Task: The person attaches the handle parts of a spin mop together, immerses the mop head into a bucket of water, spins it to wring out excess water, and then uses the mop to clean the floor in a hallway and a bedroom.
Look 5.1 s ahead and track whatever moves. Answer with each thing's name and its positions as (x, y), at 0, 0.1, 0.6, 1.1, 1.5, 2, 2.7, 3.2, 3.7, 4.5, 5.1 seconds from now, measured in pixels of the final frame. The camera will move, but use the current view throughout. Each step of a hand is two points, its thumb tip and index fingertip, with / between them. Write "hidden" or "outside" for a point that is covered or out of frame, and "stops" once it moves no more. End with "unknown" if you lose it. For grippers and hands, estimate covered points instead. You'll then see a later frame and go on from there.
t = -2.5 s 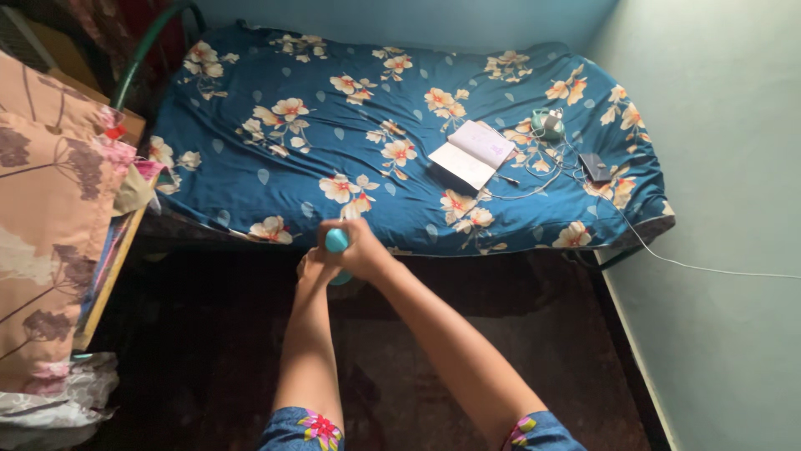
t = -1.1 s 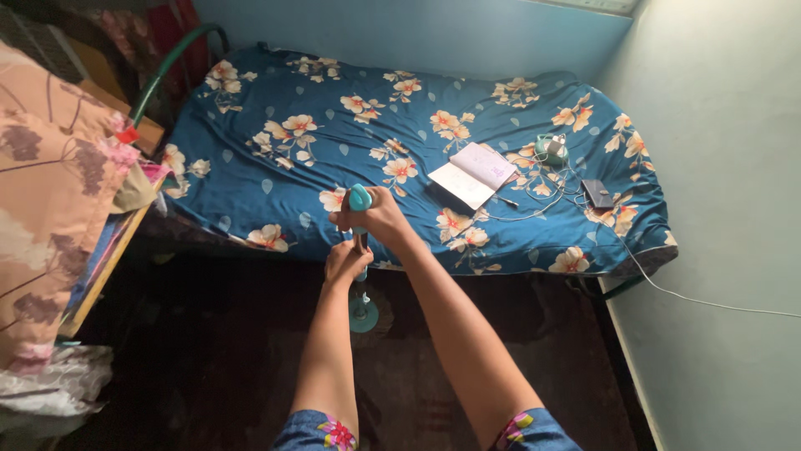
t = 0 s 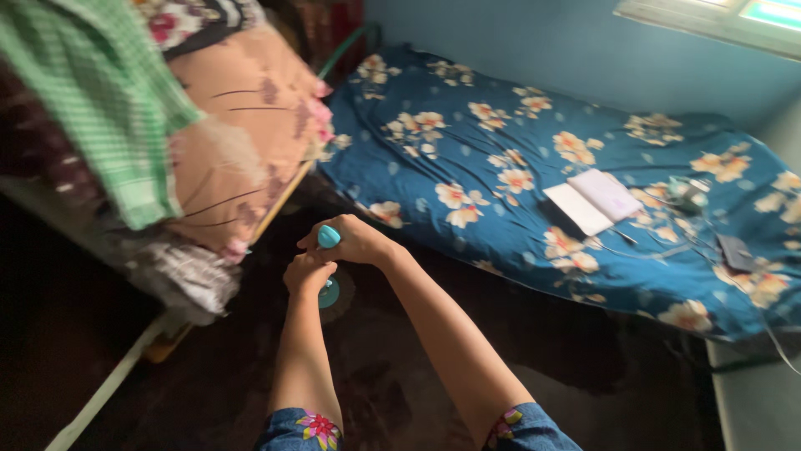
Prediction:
turquoise spin mop: (328, 263) (314, 269) (245, 283) (197, 280) (201, 266) (202, 250) (191, 255) (191, 258) (230, 242) (154, 295) (84, 354)
left hand: (334, 265)/(322, 258) (318, 271)/(307, 262) (258, 274)/(254, 278) (221, 273)/(213, 282) (226, 261)/(215, 267) (223, 255)/(208, 259) (208, 249)/(192, 257) (209, 258)/(196, 267) (253, 248)/(243, 252) (180, 296)/(166, 298) (116, 344)/(105, 352)
right hand: (313, 258)/(311, 249) (302, 267)/(299, 256) (228, 264)/(225, 256) (145, 248)/(146, 237) (118, 216)/(141, 213) (147, 227)/(165, 221) (99, 184)/(125, 189) (133, 233)/(154, 227) (170, 205)/(183, 206) (44, 260)/(69, 252) outside

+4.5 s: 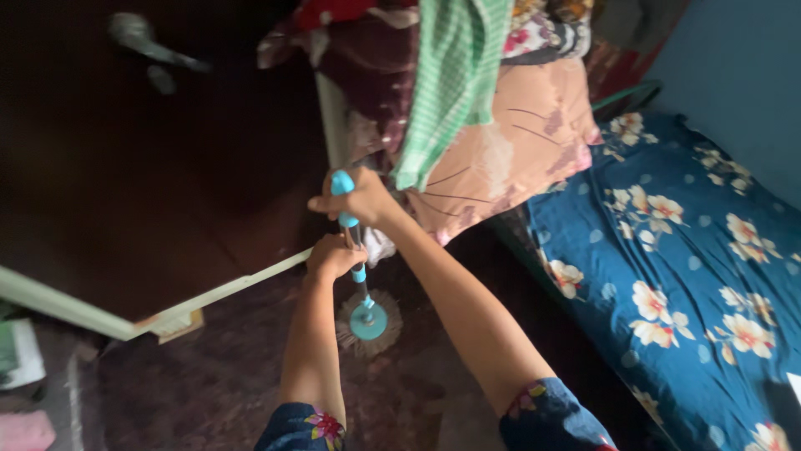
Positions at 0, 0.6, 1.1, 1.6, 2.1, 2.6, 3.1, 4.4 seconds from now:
turquoise spin mop: (355, 253) (293, 272) (254, 280) (191, 319) (159, 316) (115, 321) (52, 335) (172, 324)
left hand: (364, 255)/(352, 250) (306, 268)/(295, 267) (270, 282)/(251, 272) (215, 306)/(198, 307) (194, 312)/(170, 295) (156, 313)/(151, 314) (103, 326)/(94, 314) (219, 304)/(201, 306)
right hand: (315, 205)/(329, 203) (248, 253)/(265, 248) (206, 285)/(221, 272) (150, 330)/(163, 316) (86, 305)/(111, 294) (24, 301)/(61, 291) outside (92, 319)/(118, 313)

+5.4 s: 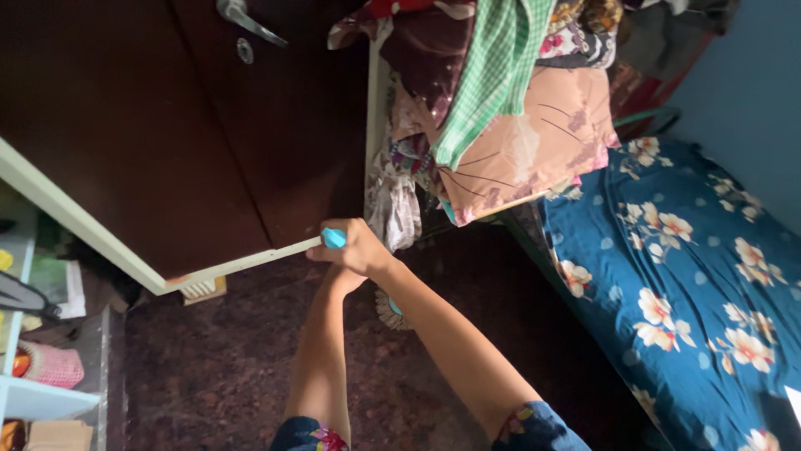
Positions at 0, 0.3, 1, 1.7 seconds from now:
turquoise spin mop: (360, 272) (353, 274) (186, 300) (61, 292)
left hand: (381, 257)/(371, 248) (360, 263)/(351, 255) (214, 292)/(207, 290) (107, 278)/(104, 281)
right hand: (312, 255)/(330, 249) (298, 246)/(317, 241) (129, 269)/(151, 265) outside

